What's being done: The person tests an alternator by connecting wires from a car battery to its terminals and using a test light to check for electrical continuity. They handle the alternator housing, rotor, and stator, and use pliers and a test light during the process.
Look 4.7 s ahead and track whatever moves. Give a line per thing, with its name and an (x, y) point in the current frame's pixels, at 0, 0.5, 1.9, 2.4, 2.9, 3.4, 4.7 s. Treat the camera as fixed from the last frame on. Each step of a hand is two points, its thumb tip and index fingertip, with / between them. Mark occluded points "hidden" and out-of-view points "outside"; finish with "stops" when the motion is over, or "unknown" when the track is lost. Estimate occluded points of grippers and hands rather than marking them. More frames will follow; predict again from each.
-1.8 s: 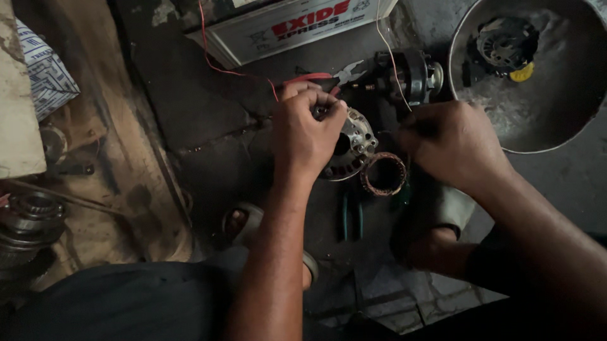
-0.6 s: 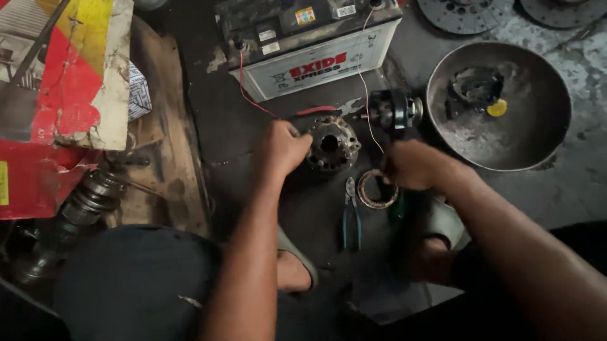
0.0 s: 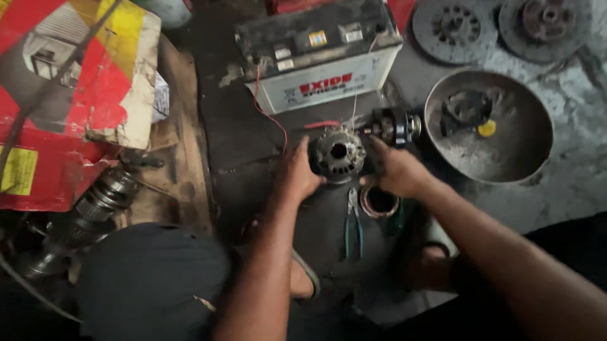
round alternator rectifier assembly: (340, 153) (340, 133) outside (463, 6) (505, 6) (515, 17) outside
left hand: (324, 176)/(306, 136) (349, 159)/(315, 114) (482, 82)/outside (489, 97)/outside (487, 133)/outside (489, 142)/(448, 49) (481, 151)/(399, 19)
right hand: (364, 182)/(374, 135) (364, 144)/(366, 121) (462, 61)/(443, 59) (479, 83)/(456, 82) (480, 68)/(445, 65) (497, 56)/(439, 59) (588, 5)/(464, 21)

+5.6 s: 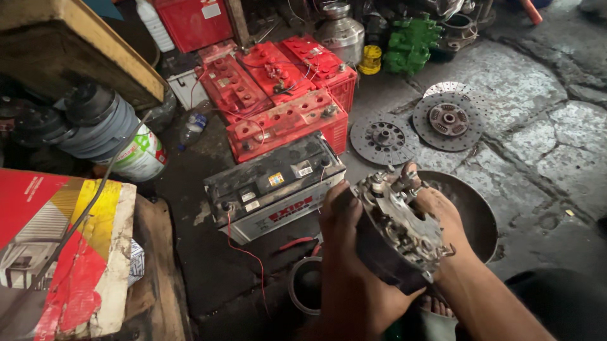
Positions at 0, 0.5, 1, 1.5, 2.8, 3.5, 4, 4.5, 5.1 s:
round alternator rectifier assembly: (398, 230) (400, 232) (405, 235) (401, 234) (383, 216) (314, 258) (319, 283) stops
white test wire: (320, 210) (320, 210) (320, 210) (320, 210) (320, 210) (320, 210) (320, 210) (320, 210) (309, 229)
left hand: (429, 270)/(353, 194) (430, 263)/(358, 201) (427, 266)/(372, 211) (423, 262)/(366, 205) (404, 261)/(335, 182) (322, 288)/(297, 234) (302, 295)/(302, 261) (283, 314)/(274, 281) (315, 339)/(314, 322)
right hand: (417, 172)/(398, 186) (412, 178)/(396, 190) (417, 181)/(406, 182) (417, 174)/(398, 189) (418, 170)/(396, 178) (352, 244)/(343, 233) (351, 283)/(349, 277) (410, 271)/(413, 274) (395, 282)/(396, 280)

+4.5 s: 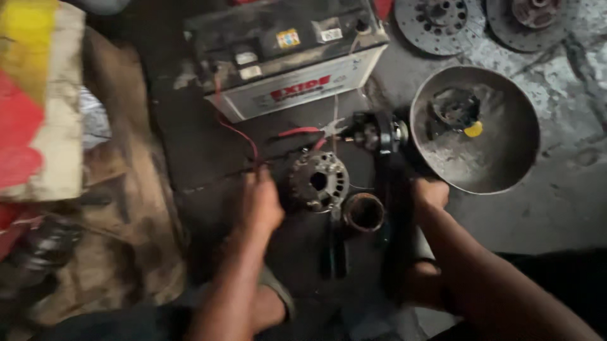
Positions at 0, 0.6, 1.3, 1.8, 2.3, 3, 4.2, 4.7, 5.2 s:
red test wire: (247, 138) (250, 143) (221, 135) (235, 159) (238, 145) (245, 129) (226, 155) (223, 157) (242, 165)
white test wire: (335, 118) (335, 139) (350, 126) (379, 166) (334, 145) (324, 121) (339, 125) (328, 120) (325, 136)
left hand: (271, 201)/(266, 168) (300, 225)/(300, 211) (256, 171)/(258, 165) (295, 173)/(292, 170) (295, 181)/(293, 179) (302, 166)/(300, 164) (326, 136)/(332, 133) (322, 140)/(319, 131) (292, 159)/(281, 147)
right hand: (411, 181)/(411, 185) (390, 189)/(391, 187) (375, 74)/(379, 67) (385, 157)/(382, 149) (378, 172)/(375, 165) (353, 195)/(351, 190) (364, 154)/(348, 133) (315, 162)/(307, 159) (349, 191)/(340, 199)

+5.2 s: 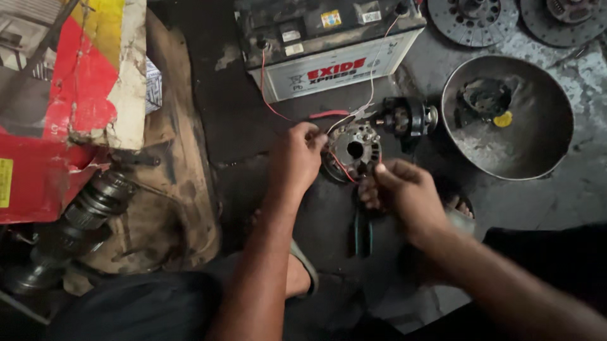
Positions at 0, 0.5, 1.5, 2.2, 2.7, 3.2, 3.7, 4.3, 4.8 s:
red test wire: (292, 120) (315, 142) (301, 128) (297, 128) (296, 128) (295, 127) (300, 128) stops
white test wire: (366, 102) (363, 102) (343, 103) (350, 104) (351, 104) (351, 98) (349, 105) stops
left hand: (325, 136)/(315, 124) (301, 115)/(307, 88) (329, 161)/(325, 160) (336, 168)/(338, 174) (341, 179)/(343, 167) (370, 189)/(369, 182) (337, 168)/(339, 167) (346, 161)/(349, 162) (340, 159)/(342, 161)
right hand: (380, 165)/(371, 173) (368, 166)/(362, 168) (363, 185)/(359, 192) (369, 174)/(367, 169) (370, 175)/(375, 159) (374, 165)/(368, 167) (376, 168)/(369, 164) (383, 167)/(375, 164) (381, 175)/(379, 162)

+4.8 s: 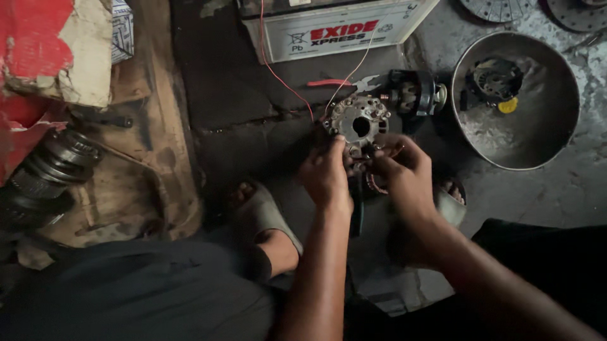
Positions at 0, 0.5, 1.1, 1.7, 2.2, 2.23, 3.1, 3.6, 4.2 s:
right hand: (381, 156)/(380, 142) (384, 166)/(377, 161) (384, 164)/(376, 168) (360, 166)/(361, 184) (363, 166)/(362, 180) (364, 165)/(362, 180) (366, 173)/(364, 186) stops

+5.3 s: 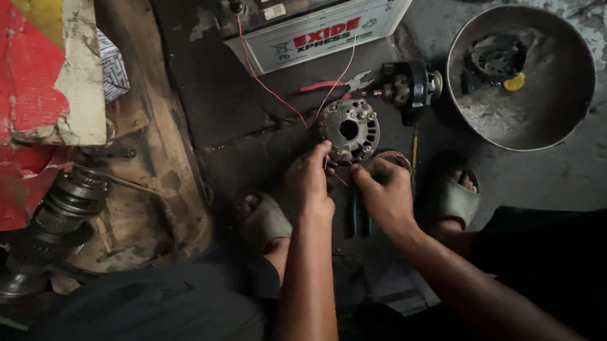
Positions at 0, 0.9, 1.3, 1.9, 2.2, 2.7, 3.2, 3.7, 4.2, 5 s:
white test wire: (341, 75) (343, 76) (343, 75) (345, 75) (347, 73) (349, 72) (348, 71) (349, 69) stops
left hand: (324, 143)/(326, 150) (327, 144)/(325, 150) (326, 143)/(325, 151) (329, 142)/(329, 152) (332, 140)/(331, 145) (336, 135)/(331, 134) (335, 133)/(334, 131) (335, 134)/(336, 134) (335, 136)/(332, 135) (337, 144)/(334, 145)
right hand: (358, 170)/(361, 184) (379, 162)/(373, 169) (378, 164)/(373, 172) (355, 165)/(356, 177) (364, 163)/(364, 176) (360, 120)/(354, 109) (356, 123)/(355, 115) (351, 125)/(351, 115) (346, 129)/(344, 118) (349, 122)/(349, 114)

